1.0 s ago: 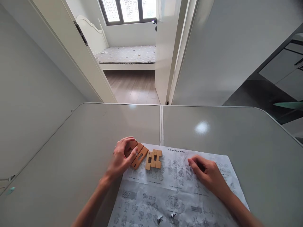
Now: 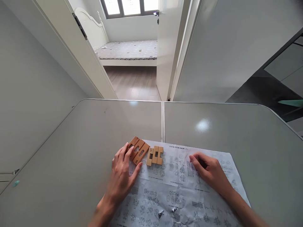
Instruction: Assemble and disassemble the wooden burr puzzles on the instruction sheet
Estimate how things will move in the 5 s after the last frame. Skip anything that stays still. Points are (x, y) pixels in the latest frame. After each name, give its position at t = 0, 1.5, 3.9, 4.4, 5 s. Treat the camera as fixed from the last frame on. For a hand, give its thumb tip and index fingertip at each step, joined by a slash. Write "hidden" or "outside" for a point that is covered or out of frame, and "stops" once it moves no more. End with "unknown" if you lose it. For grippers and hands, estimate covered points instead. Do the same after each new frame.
brown slotted wooden slat: (133, 143) (143, 181) hidden (146, 194) (146, 197)
brown notched wooden slat: (138, 148) (148, 190) hidden hidden hidden
brown slotted wooden slat: (141, 154) (153, 201) (152, 200) (153, 202) (154, 204)
left hand: (138, 162)/(134, 147) (141, 185)/(137, 183) unknown
right hand: (191, 158)/(195, 168) (164, 207)/(158, 203) (158, 203)/(157, 185) (161, 207)/(155, 186) (157, 213)/(153, 188)

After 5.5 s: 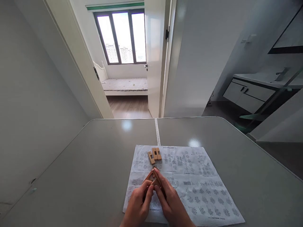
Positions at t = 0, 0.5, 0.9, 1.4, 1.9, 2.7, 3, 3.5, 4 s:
brown slotted wooden slat: (150, 177) (155, 172) (155, 172) (141, 170) (142, 171) (142, 189) (139, 192) (138, 197) (139, 199)
brown notched wooden slat: hidden (161, 180) (161, 180) (151, 178) (153, 179) (147, 192) (148, 194) (144, 196) (147, 196)
brown slotted wooden slat: (157, 179) (152, 181) (154, 182) (140, 172) (140, 174) hidden hidden (147, 194) (147, 195)
left hand: (155, 187)/(156, 194) (155, 187)/(159, 189) (154, 185)/(159, 192) (140, 176)/(142, 183) (139, 177)/(140, 187) (141, 181)/(135, 196) (141, 182)/(134, 197) (142, 186)/(137, 201) (142, 189)/(134, 205)
right hand: (157, 187)/(154, 170) (155, 196)/(149, 173) (158, 195)/(149, 175) (151, 184)/(153, 165) (152, 188)/(154, 165) (153, 198)/(131, 184) (153, 201)/(128, 188) (156, 210)/(130, 186) (158, 204)/(130, 190)

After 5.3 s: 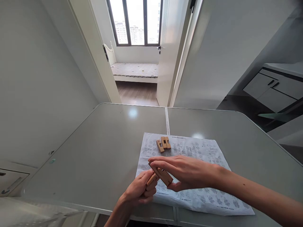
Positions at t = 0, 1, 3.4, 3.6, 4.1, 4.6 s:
brown slotted wooden slat: (151, 180) (159, 169) (217, 149) stops
brown notched wooden slat: (161, 174) (168, 164) (216, 149) stops
brown slotted wooden slat: (159, 172) (165, 163) (214, 148) stops
left hand: (156, 170)/(150, 182) (156, 167)/(160, 182) (158, 170)/(153, 176) (158, 170)/(153, 175) (164, 168)/(160, 173) (167, 153)/(160, 138)
right hand: (170, 183)/(150, 171) (173, 172)/(161, 167) (211, 154)/(217, 142) (212, 156)/(218, 141) (200, 158)/(198, 145) (175, 153)/(168, 140)

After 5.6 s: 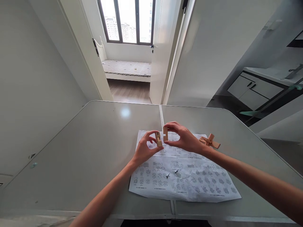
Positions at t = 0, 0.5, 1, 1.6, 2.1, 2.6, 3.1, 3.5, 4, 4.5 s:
pale notched wooden block: (158, 139) (161, 142) (160, 142) (156, 149) (157, 136) (159, 135) (158, 135) (158, 134) (160, 136) (161, 137)
pale notched wooden block: (166, 134) (173, 137) (168, 140) (166, 151) (173, 132) (165, 133) (167, 132) (162, 135) stops
left hand: (163, 147)/(158, 132) (166, 149)/(160, 135) (166, 150)/(160, 135) (164, 150)/(164, 145) (155, 136)/(160, 139) (158, 138)/(164, 138) (157, 138)/(163, 137) (158, 139)/(162, 137) (162, 143)/(165, 135) (163, 145)/(168, 140)
right hand: (165, 142)/(163, 129) (178, 129)/(166, 139) (169, 134)/(168, 148) (162, 146)/(169, 160) (168, 136)/(168, 133) (161, 138)/(163, 126) (164, 135)/(165, 125) (163, 137)/(160, 134) (160, 138)/(166, 138) (162, 139)/(165, 136)

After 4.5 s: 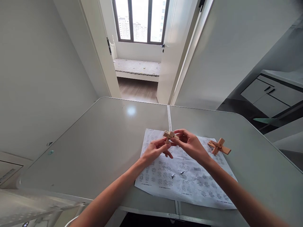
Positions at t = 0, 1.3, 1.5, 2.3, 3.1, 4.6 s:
pale notched wooden block: (169, 136) (161, 129) (162, 129) (163, 132) (164, 136) (171, 146)
pale notched wooden block: (166, 137) (166, 137) (167, 141) (173, 134) (169, 137) (173, 144)
pale notched wooden block: (170, 136) (162, 129) (162, 129) (163, 133) (163, 135) (169, 146)
left hand: (171, 144)/(176, 139) (163, 135)/(167, 135) (162, 134)/(166, 135) (168, 139)/(163, 131) (170, 144)/(164, 132) (175, 156)/(172, 139)
right hand: (171, 138)/(173, 135) (170, 134)/(170, 135) (164, 142)/(168, 140) (168, 139)/(171, 128) (174, 136)/(169, 132) (175, 141)/(179, 154)

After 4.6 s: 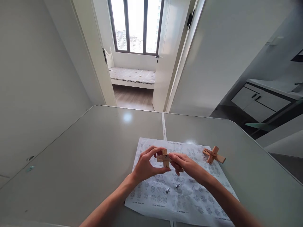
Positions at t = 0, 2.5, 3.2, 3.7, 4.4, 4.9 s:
brown slotted wooden slat: (214, 156) (214, 156) (214, 156) (216, 154) (218, 156) (213, 163)
brown notched wooden slat: (213, 154) (213, 154) (213, 154) (214, 152) (216, 154) (213, 162)
pale notched wooden block: (165, 158) (205, 155) stops
pale notched wooden block: (167, 157) (205, 156) stops
pale notched wooden block: (163, 158) (205, 156) stops
right hand: (169, 153)/(174, 167) (184, 191)/(183, 200) (211, 172)/(208, 178) (221, 156)/(216, 165) (225, 158)/(220, 165) (226, 170)/(216, 174)

